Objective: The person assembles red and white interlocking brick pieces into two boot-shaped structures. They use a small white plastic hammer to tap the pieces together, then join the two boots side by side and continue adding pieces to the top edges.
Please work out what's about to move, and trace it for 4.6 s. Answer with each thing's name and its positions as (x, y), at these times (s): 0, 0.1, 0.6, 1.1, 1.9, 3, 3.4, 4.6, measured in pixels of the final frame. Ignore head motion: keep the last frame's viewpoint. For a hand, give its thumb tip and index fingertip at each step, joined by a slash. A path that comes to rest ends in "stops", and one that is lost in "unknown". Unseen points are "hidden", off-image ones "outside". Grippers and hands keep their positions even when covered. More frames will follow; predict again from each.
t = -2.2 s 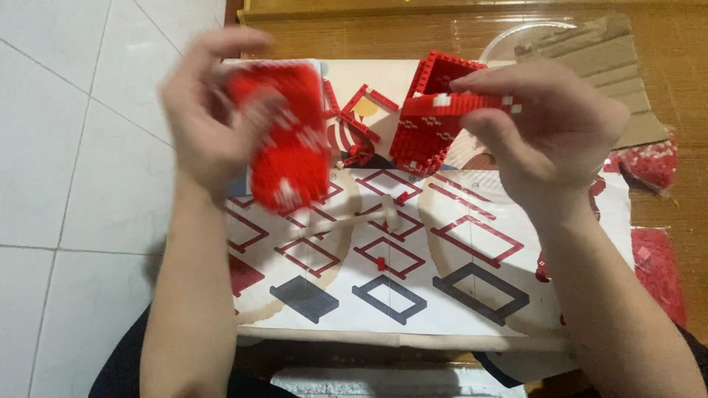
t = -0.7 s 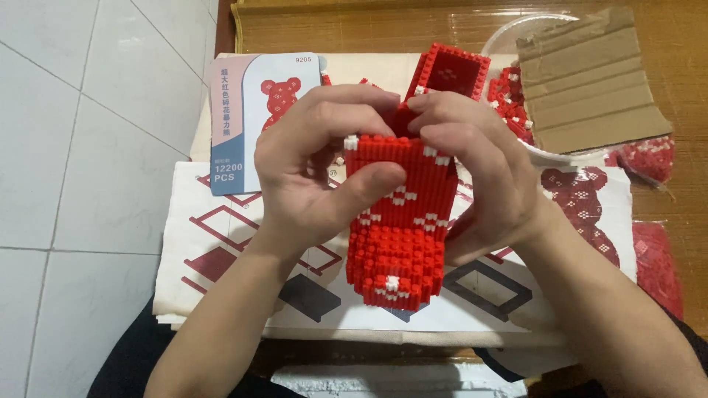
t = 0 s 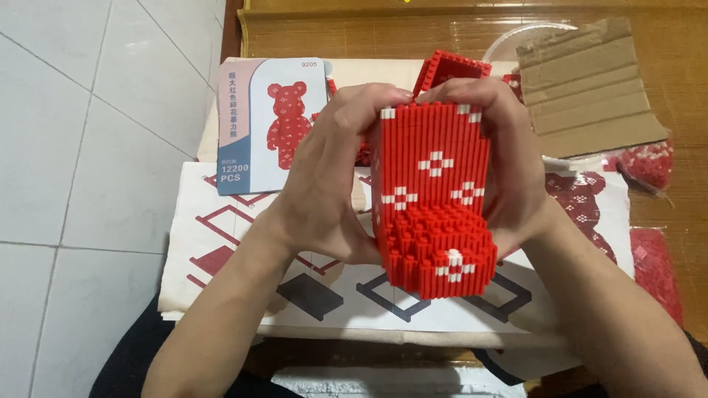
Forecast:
red and white brick boot: (434, 199) (432, 198) (410, 143) (426, 172) (427, 170) (408, 177) stops
left hand: (429, 254)/(398, 103) (428, 256)/(396, 105) (435, 175)/(393, 78) (439, 221)/(387, 105) (437, 230)/(388, 106) (418, 244)/(363, 95) (427, 201)/(401, 98) (428, 222)/(387, 110)
right hand: (446, 260)/(451, 101) (445, 257)/(452, 100) (434, 272)/(440, 74) (439, 213)/(452, 90) (438, 281)/(456, 74) (428, 229)/(493, 154) (397, 208)/(448, 107) (401, 211)/(467, 101)

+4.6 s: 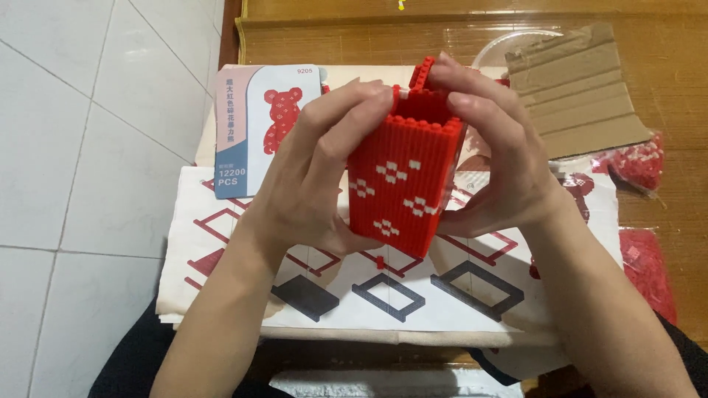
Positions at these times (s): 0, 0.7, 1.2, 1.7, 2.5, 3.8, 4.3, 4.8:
red and white brick boot: (404, 174) (410, 174) (413, 167) (465, 135) (411, 151) (300, 182) stops
small white plastic hammer: hidden hidden hidden hidden (276, 27) (227, 119) (175, 139) (178, 212)
left hand: (422, 221)/(381, 113) (429, 224)/(370, 128) (431, 212)/(374, 128) (389, 215)/(376, 93) (252, 113)/(265, 80) (211, 178)/(220, 180) (167, 198)/(194, 194) (172, 266)/(183, 245)
right hand: (397, 211)/(456, 104) (437, 264)/(498, 76) (454, 249)/(458, 64) (475, 188)/(477, 94) (419, 197)/(427, 109) (320, 204)/(325, 136) (311, 211)/(313, 136) (316, 213)/(311, 136)

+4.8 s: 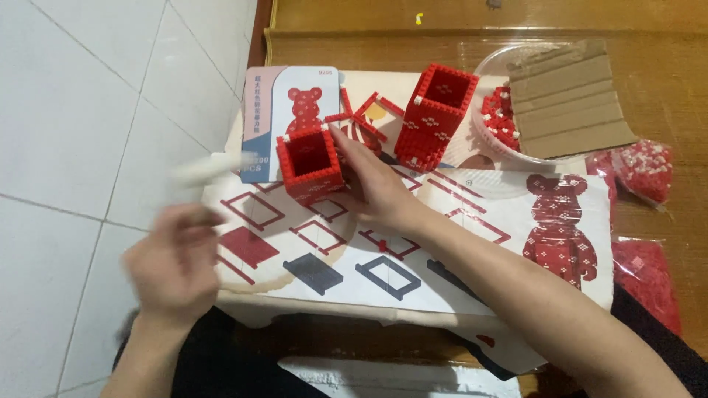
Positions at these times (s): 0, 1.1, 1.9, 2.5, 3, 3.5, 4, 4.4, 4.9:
red and white brick boot: (311, 166) (319, 155) (319, 165) (346, 180) (370, 145) (377, 165) (355, 141) (362, 142) (382, 158)
small white plastic hammer: (210, 188) (257, 165) (250, 174) (243, 179) stops
left hand: (202, 233)/(212, 216) (254, 193)/(260, 207) (246, 187)/(236, 185) (360, 228)/(323, 134) (394, 197)/(324, 108) (379, 209)/(340, 131) (366, 185)/(310, 137) (374, 182)/(324, 142) (369, 214)/(328, 169)
right hand: (326, 198)/(326, 128) (317, 204)/(348, 115) (307, 215)/(320, 166) (361, 190)/(364, 131) (392, 185)/(378, 98) (420, 162)/(384, 98) (390, 168)/(367, 151) (382, 192)/(380, 102) (404, 175)/(421, 78)

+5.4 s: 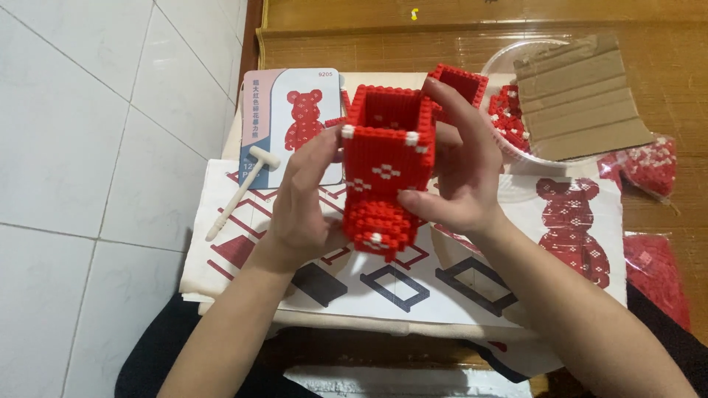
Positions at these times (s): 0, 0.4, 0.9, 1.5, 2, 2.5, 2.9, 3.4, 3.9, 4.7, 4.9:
red and white brick boot: (386, 168) (378, 169) (395, 174) (395, 182) (403, 194) (417, 196) (455, 188) (417, 230) (420, 240) (439, 249) (436, 245)
left hand: (383, 220)/(334, 148) (382, 206)/(338, 136) (383, 214)/(340, 143) (385, 229)/(342, 147) (399, 259)/(360, 181) (405, 240)/(374, 206) (331, 155)/(333, 123) (382, 228)/(382, 215) (359, 223)/(369, 215) (367, 237)/(367, 210) (359, 235)/(364, 212)
right hand: (400, 190)/(431, 86) (394, 188)/(414, 118) (430, 163)/(431, 112) (427, 167)/(422, 90) (438, 157)/(385, 109) (444, 199)/(394, 135) (491, 193)/(456, 119) (392, 236)/(366, 180) (373, 206)/(364, 193) (400, 193)/(388, 215) (418, 179)/(414, 215)

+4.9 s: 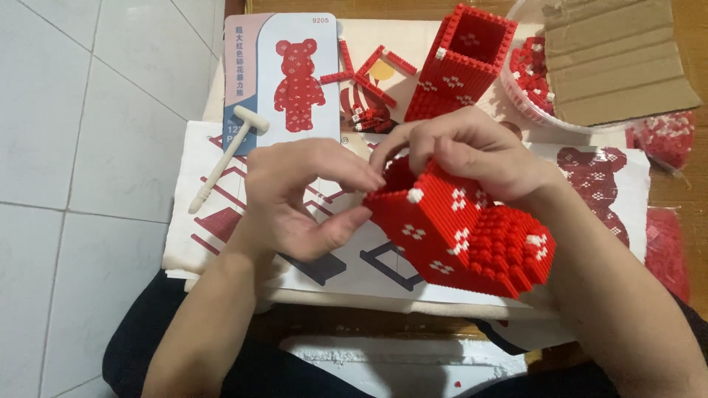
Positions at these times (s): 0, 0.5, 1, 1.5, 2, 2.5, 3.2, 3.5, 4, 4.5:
red and white brick boot: (454, 227) (422, 210) (438, 215) (445, 227) (444, 225) (416, 205) stops
left hand: (363, 214)/(368, 187) (368, 174)/(381, 157) (370, 193)/(384, 177) (372, 217)/(381, 205) (368, 225)/(379, 208) (366, 183)/(382, 158) (390, 208)/(394, 150) (394, 208)/(379, 151) (393, 216)/(382, 151) (389, 217)/(386, 155)
right hand: (437, 148)/(426, 190) (508, 107)/(423, 172) (475, 94)/(417, 180) (443, 113)/(406, 192) (441, 121)/(433, 182) (486, 114)/(416, 168) (485, 131)/(418, 173) (488, 131)/(420, 173) (488, 138)/(418, 176) (493, 141)/(420, 179)

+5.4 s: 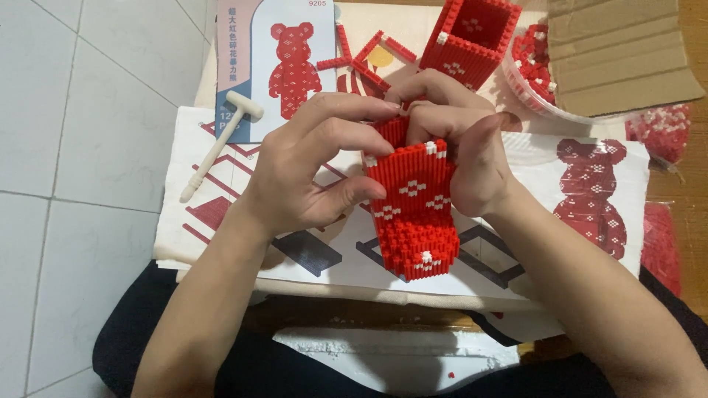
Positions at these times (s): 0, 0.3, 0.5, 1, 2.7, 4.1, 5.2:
red and white brick boot: (413, 201) (412, 202) (417, 207) (443, 228) (386, 152) (365, 144) (362, 142)
red and white brick boot: (470, 42) (470, 42) (470, 42) (470, 42) (464, 59) (456, 144) (449, 143)
left hand: (383, 201)/(381, 145) (384, 203)/(382, 148) (377, 200)/(381, 155) (375, 204)/(390, 200) (391, 186)/(372, 112) (350, 146)/(332, 62) (354, 143)/(330, 59)
right hand: (494, 126)/(419, 168) (486, 127)/(414, 167) (476, 118)/(412, 170) (413, 125)/(390, 187) (458, 73)/outside (494, 133)/outside (465, 92)/(452, 73)

